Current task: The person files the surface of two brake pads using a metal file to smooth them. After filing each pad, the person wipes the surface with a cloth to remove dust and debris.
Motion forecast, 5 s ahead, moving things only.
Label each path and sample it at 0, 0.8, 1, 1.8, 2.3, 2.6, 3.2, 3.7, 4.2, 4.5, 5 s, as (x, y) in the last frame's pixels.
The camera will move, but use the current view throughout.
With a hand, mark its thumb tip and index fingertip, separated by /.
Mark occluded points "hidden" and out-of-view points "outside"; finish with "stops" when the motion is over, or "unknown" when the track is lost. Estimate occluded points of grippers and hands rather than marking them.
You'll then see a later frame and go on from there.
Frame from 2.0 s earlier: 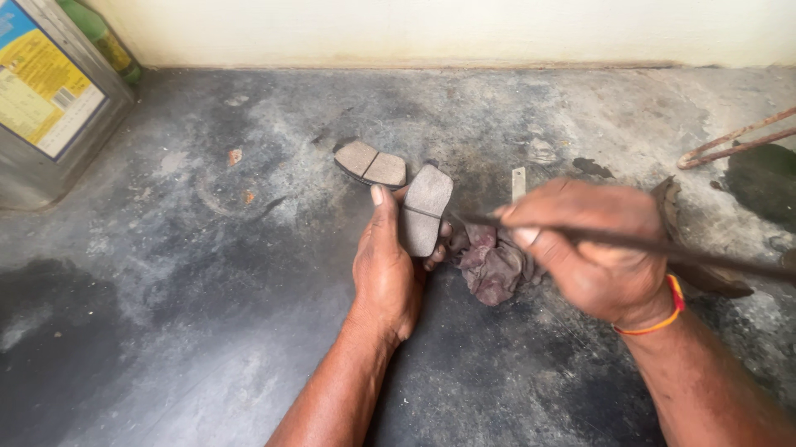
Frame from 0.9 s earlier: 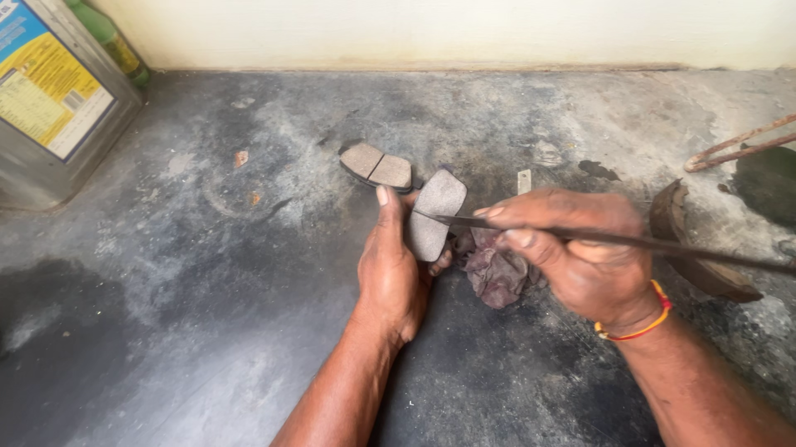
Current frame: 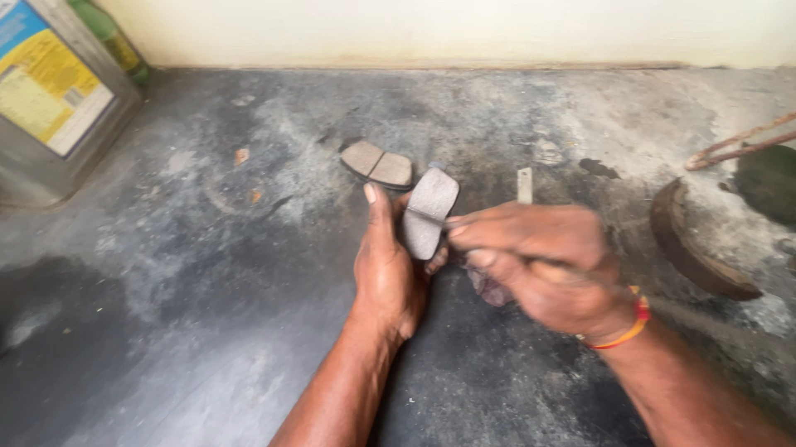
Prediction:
long flat metal file blade: (597, 286) (612, 307) (615, 303) (607, 252) (620, 230) (622, 235) (614, 253) (614, 250) (608, 269) (608, 245) (609, 247)
right hand: (485, 253)/(472, 244) (465, 259)/(455, 250) (480, 260)/(470, 250) (486, 236)/(477, 218) (498, 228)/(481, 214) (498, 226)/(485, 214) (512, 222)/(500, 202) (522, 227)/(509, 206) (494, 235)/(484, 221) (497, 223)/(485, 209) (491, 221)/(477, 210)

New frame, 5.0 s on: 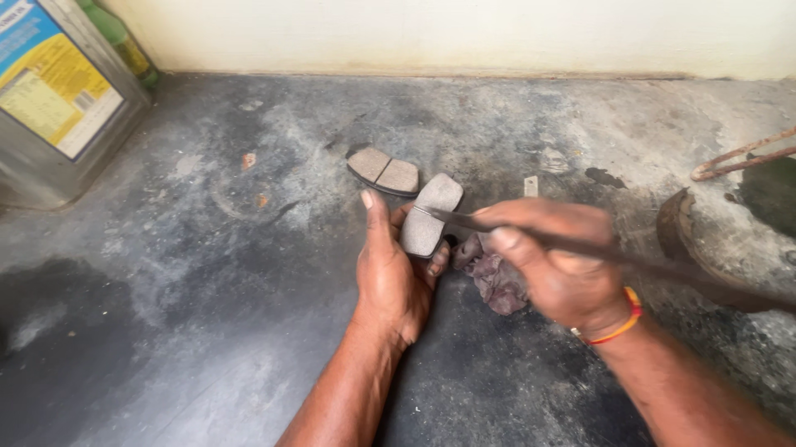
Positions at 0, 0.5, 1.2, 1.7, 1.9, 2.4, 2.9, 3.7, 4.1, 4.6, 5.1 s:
grey brake pad: (430, 216) (432, 216) (425, 214) (435, 213) (432, 211) (421, 207) (435, 212) (431, 213) (438, 210) (431, 205) (446, 203)
long flat metal file blade: (622, 257) (599, 282) (604, 268) (597, 302) (596, 276) (611, 283) (597, 293) (620, 268) (615, 307) (604, 328) (605, 322)
left hand: (361, 194)/(437, 203) (379, 194)/(431, 213) (365, 198)/(427, 204) (377, 193)/(436, 205) (374, 195)/(429, 205) (364, 197)/(421, 201) (375, 194)/(433, 201) (369, 195)/(424, 199) (383, 194)/(439, 196) (394, 192)/(438, 194) (416, 193)/(454, 214)
right hand: (500, 229)/(486, 218) (478, 237)/(466, 221) (479, 234)/(464, 219) (473, 230)/(466, 211) (494, 229)/(485, 211) (498, 238)/(489, 221) (474, 239)/(464, 220) (520, 241)/(508, 223) (487, 250)/(475, 234) (469, 250)/(464, 241) (471, 248)/(466, 227)

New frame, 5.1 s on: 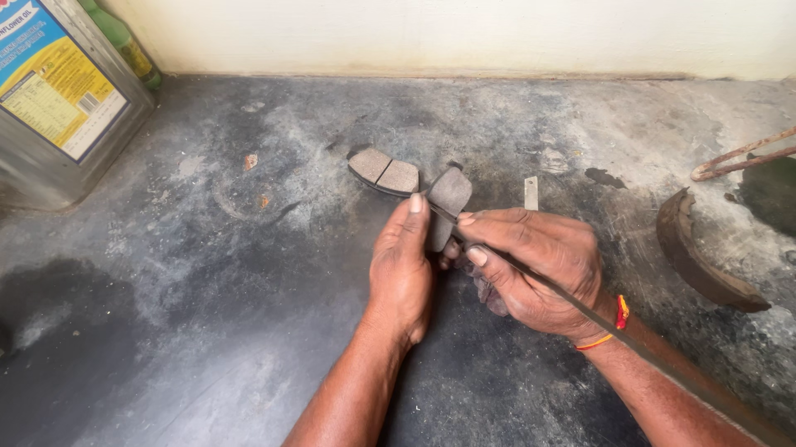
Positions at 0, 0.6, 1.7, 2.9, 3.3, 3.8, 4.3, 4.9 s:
grey brake pad: (445, 205) (465, 210) (463, 210) (445, 213) (443, 213) (446, 211) (441, 213) (439, 214)
long flat metal file blade: (603, 323) (630, 277) (630, 288) (604, 327) (608, 328) (596, 333) stops
left hand: (416, 195)/(453, 215) (442, 206)/(466, 210) (443, 205)/(463, 209) (419, 202)/(452, 213) (415, 202)/(448, 214) (417, 202)/(451, 212) (409, 204)/(444, 208) (408, 204)/(443, 208)
right hand: (470, 249)/(465, 229) (488, 234)/(486, 220) (483, 235)/(477, 221) (461, 239)/(457, 223) (465, 239)/(458, 223) (461, 240)/(453, 222) stops

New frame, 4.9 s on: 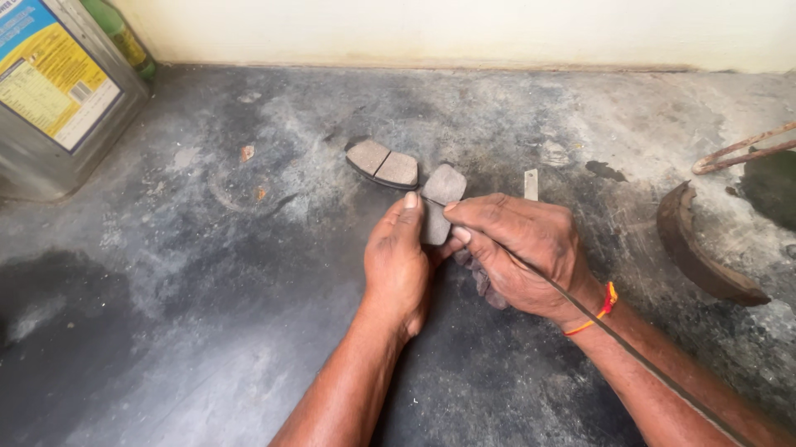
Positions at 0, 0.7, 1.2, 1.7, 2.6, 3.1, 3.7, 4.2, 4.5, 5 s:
long flat metal file blade: (599, 323) (612, 316) (601, 321) (613, 311) (610, 307) (610, 307) (624, 259) (620, 249) (622, 238) (632, 243)
right hand: (461, 228)/(453, 211) (465, 230)/(454, 214) (464, 232)/(456, 213) (466, 229)/(458, 211) (468, 229)/(463, 211) (467, 231)/(462, 209) (480, 216)/(468, 201) (476, 212)/(467, 198) (479, 208)/(469, 196) (486, 211)/(477, 197)

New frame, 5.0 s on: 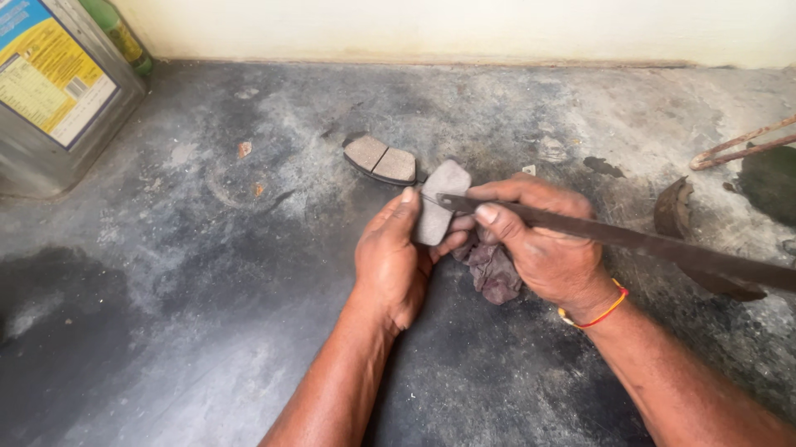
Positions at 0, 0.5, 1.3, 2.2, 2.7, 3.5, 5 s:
grey brake pad: (439, 202) (445, 207) (433, 200) (436, 204) (435, 199) (433, 172) hidden
long flat metal file blade: (624, 238) (616, 238) (624, 241) (606, 311) (603, 306) (617, 311) (634, 261)
crumpled purple cloth: (493, 268) (493, 268) (493, 268) (493, 268) (493, 268) (493, 268) (515, 220)
left hand: (405, 191)/(442, 189) (413, 189)/(453, 194) (399, 189)/(437, 185) (399, 190)/(434, 188) (393, 185)/(434, 185) (415, 198)/(430, 158) (371, 190)/(317, 162)
right hand: (479, 207)/(471, 193) (471, 204)/(459, 194) (478, 206)/(471, 194) (454, 229)/(445, 212) (451, 231)/(444, 209) (470, 232)/(459, 210) (524, 180)/(523, 161)

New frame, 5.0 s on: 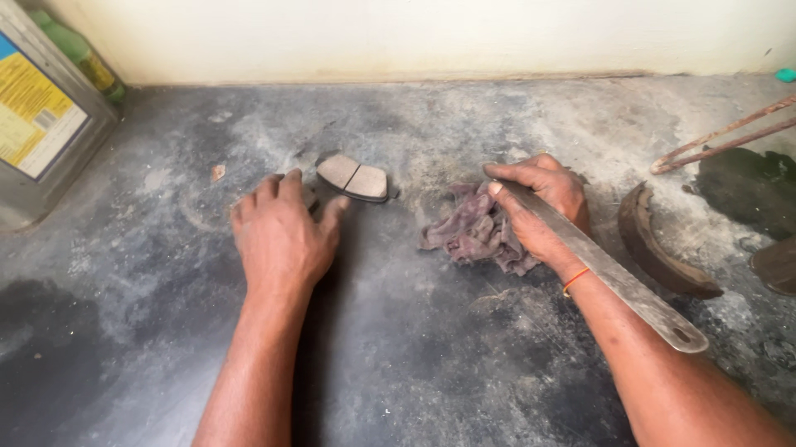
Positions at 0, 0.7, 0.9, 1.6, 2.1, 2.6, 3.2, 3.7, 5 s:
brownish-grey brake pad: (353, 176) (385, 211) (383, 212) (389, 227) stops
long flat metal file blade: (599, 263) (576, 295) (581, 310) (609, 228) (583, 249) (576, 244) (574, 237) (574, 236) (589, 220)
crumpled purple cloth: (479, 228) (484, 225) (458, 235) (466, 215) (502, 190) stops
left hand: (344, 203)/(290, 177) (405, 253)/(346, 172) (407, 250)/(361, 205) (391, 256)/(361, 198) (407, 257)/(374, 203) (408, 256)/(377, 208) (407, 259)/(374, 207) stops
right hand: (493, 188)/(491, 170) (491, 185)/(488, 167) (458, 216)/(452, 199) (477, 191)/(464, 178) (439, 232)/(430, 216) (431, 227)/(420, 215) (427, 224)/(416, 210) (425, 221)/(416, 210) (423, 215)/(415, 206)

